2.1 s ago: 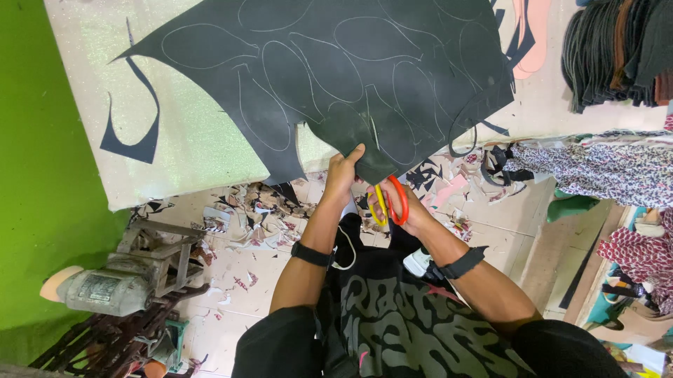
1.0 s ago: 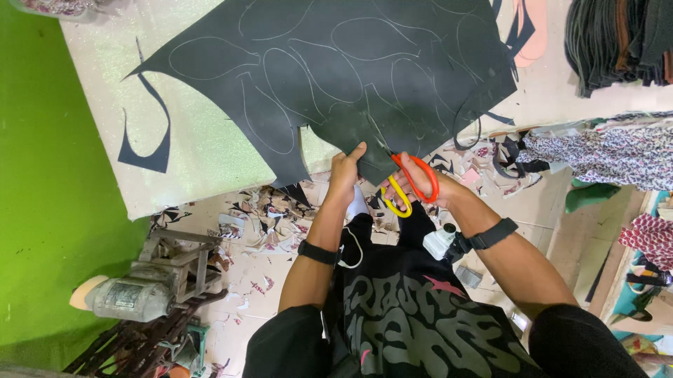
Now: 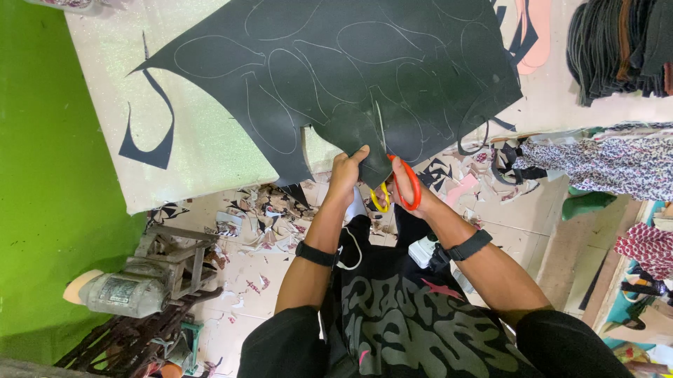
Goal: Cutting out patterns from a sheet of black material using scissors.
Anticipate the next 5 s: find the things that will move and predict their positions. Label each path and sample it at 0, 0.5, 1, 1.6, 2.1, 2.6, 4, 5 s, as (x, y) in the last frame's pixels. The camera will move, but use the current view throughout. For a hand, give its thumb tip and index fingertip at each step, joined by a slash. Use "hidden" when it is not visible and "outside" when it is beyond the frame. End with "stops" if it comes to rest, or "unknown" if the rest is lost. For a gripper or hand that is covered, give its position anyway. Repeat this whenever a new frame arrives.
scissors with red and yellow handles: (390, 165) (390, 163) (388, 161) (390, 160) (390, 156) (393, 152) (396, 131) (393, 130)
large black sheet with traced outlines: (353, 69) (352, 71) (349, 71) (348, 72) (351, 72) (352, 70) (364, 51) (359, 57)
left hand: (365, 147)/(371, 153) (365, 152)/(370, 158) (365, 152)/(369, 161) (365, 154)/(370, 163) (360, 144)/(363, 144) (360, 144)/(365, 144) stops
right hand: (397, 154)/(372, 173) (396, 155)/(372, 180) (390, 152)/(377, 173) (392, 154)/(378, 171) (392, 151)/(382, 174) (399, 146)/(393, 169) (399, 127)/(398, 155) (396, 128)/(396, 151)

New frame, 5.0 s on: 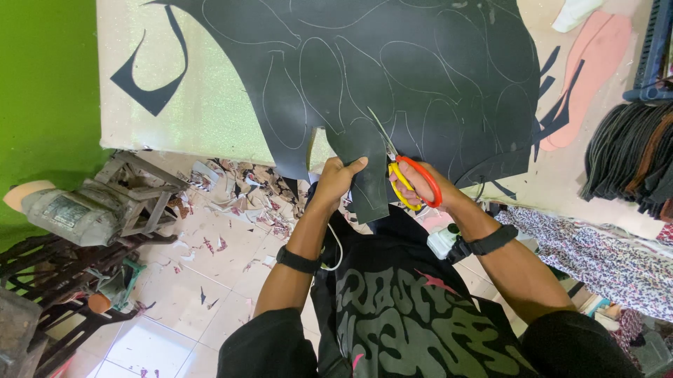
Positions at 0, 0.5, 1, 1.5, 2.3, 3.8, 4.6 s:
scissors with red and yellow handles: (397, 161) (399, 157) (398, 153) (400, 150) (405, 139) (411, 115) (406, 96)
large black sheet with traced outlines: (391, 78) (393, 78) (389, 77) (391, 75) (393, 69) (391, 58) (389, 55)
left hand: (364, 159)/(368, 159) (363, 161)/(366, 161) (362, 163)/(366, 162) (366, 164)/(371, 161) (369, 163)/(371, 165) (374, 168)/(377, 164) (374, 166)/(376, 170)
right hand: (401, 160)/(392, 181) (402, 157)/(393, 178) (402, 150)/(396, 175) (402, 145)/(395, 170) (409, 138)/(411, 160) (420, 118)/(427, 129) (413, 105)/(428, 103)

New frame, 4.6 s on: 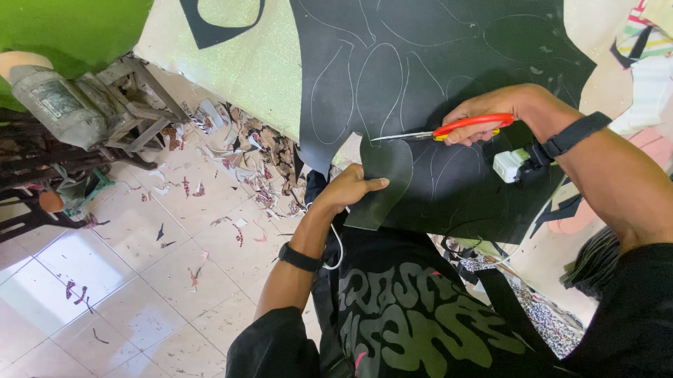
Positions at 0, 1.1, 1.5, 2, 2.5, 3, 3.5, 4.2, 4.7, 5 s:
scissors with red and yellow handles: (442, 132) (437, 125) (435, 124) (456, 116) (494, 161) (473, 211) (482, 218) (463, 143) (438, 134) (435, 133)
large black sheet with traced outlines: (444, 89) (448, 87) (447, 85) (443, 87) (444, 95) (439, 110) (441, 116) (449, 96) stops
black sole-shaped piece: (384, 178) (381, 180) (381, 179) (381, 181) (376, 183) (378, 181) (370, 183) (381, 182) (391, 178) (391, 176)
left hand: (386, 183)/(385, 187) (385, 189)/(388, 189) (385, 188)/(388, 186) (384, 184)/(389, 184) (381, 167)/(384, 163) (382, 162)/(381, 154) (377, 174)/(377, 161) (387, 170)/(386, 156) (394, 178)/(394, 170) (396, 178)/(398, 169)
right hand: (445, 144)/(458, 147) (459, 130)/(456, 134) (459, 128)/(451, 133) (479, 124)/(475, 124) (506, 190)/(488, 172) (467, 234)/(466, 216) (479, 241)/(473, 223) (472, 147)/(469, 159) (448, 136)/(448, 147) (447, 132)/(446, 146)

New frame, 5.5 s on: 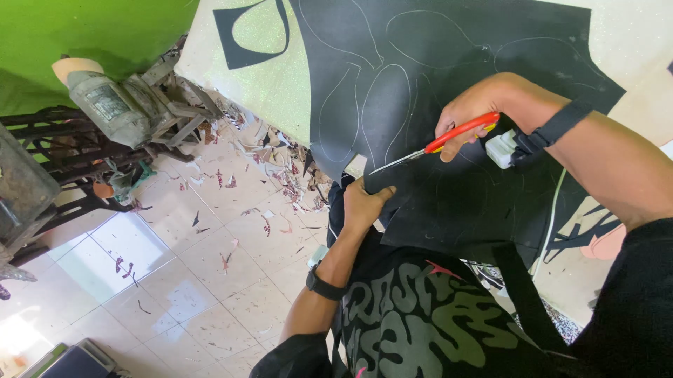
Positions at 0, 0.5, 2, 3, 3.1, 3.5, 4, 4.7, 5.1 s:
scissors with red and yellow handles: (432, 147) (424, 143) (427, 134) (419, 139) (422, 140) (417, 145) (416, 149) (420, 150) (477, 156)
large black sheet with traced outlines: (446, 105) (440, 110) (440, 116) (437, 117) (437, 118) (439, 119) (440, 120) (471, 285) (471, 285)
black sole-shaped piece: (388, 192) (389, 190) (388, 192) (383, 197) (385, 197) (382, 199) (382, 200) (380, 194) (351, 131)
left hand: (392, 188)/(384, 176) (394, 189)/(393, 184) (393, 190)/(389, 179) (386, 194)/(386, 189) (386, 195)/(387, 188) (384, 194)/(385, 189) (386, 195)/(386, 188) (383, 193)/(385, 185) (351, 126)/(354, 106)
right hand: (444, 164)/(449, 156) (434, 155)/(452, 149) (441, 143)/(454, 135) (429, 146)/(441, 147) (432, 148)/(444, 147) (425, 153)/(438, 154) (422, 157)/(437, 159) (427, 163)/(435, 161) (475, 179)/(484, 171)

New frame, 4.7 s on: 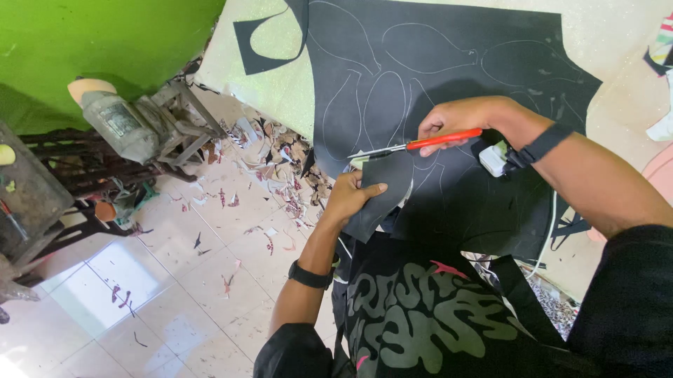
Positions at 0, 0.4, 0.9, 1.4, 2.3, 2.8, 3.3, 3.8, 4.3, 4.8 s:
scissors with red and yellow handles: (414, 145) (467, 146) (493, 252) (556, 286) outside (584, 373) outside outside outside outside
black sole-shaped piece: (381, 190) (349, 129) (428, 165) (571, 259) (568, 273) (559, 281) (577, 282) (592, 296) (594, 312) (581, 307)
left hand: (384, 188)/(385, 181) (349, 124)/(350, 107) (419, 181)/(425, 146) (568, 281)/(565, 230) (601, 313)/(606, 294) (636, 320)/(618, 292) (656, 322)/(641, 295) outside/(661, 313) outside outside/(665, 322)
right hand: (422, 156)/(429, 154) (468, 167)/(476, 160) (474, 268)/(484, 255) (525, 297)/(545, 280) outside/(612, 337) outside/(547, 315) outside/(563, 340) outside/(570, 346) outside/(574, 363) outside/(561, 359)

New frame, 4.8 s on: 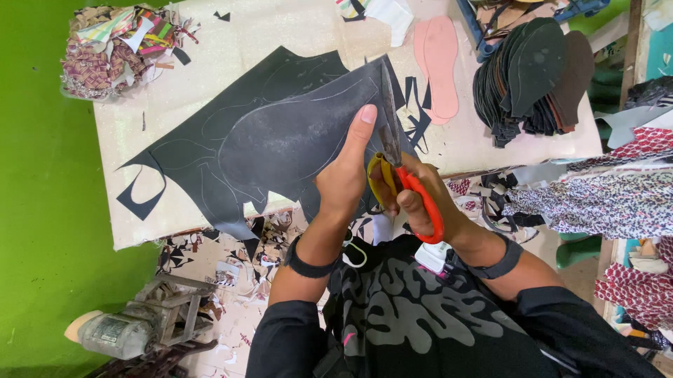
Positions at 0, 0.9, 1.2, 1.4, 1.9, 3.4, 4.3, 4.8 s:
scissors with red and yellow handles: (397, 168) (404, 157) (408, 158) (407, 162) (406, 162) (397, 168) (392, 179) (392, 182)
black sole-shaped piece: (298, 134) (299, 134) (293, 131) (292, 133) (294, 135) (303, 90) (303, 86) (311, 100)
left hand: (367, 113)/(369, 106) (376, 119)/(377, 109) (372, 121)/(369, 112) (373, 123)/(370, 114) (375, 130)/(373, 121) (356, 130)/(353, 124) (344, 136)/(342, 128) (348, 146)/(345, 145)
right hand: (409, 202)/(373, 178) (413, 194)/(383, 167) (412, 194)/(389, 163) (414, 194)/(384, 169) (414, 197)/(386, 169) (404, 199)/(380, 175) (407, 208)/(382, 194) (403, 216)/(381, 193)

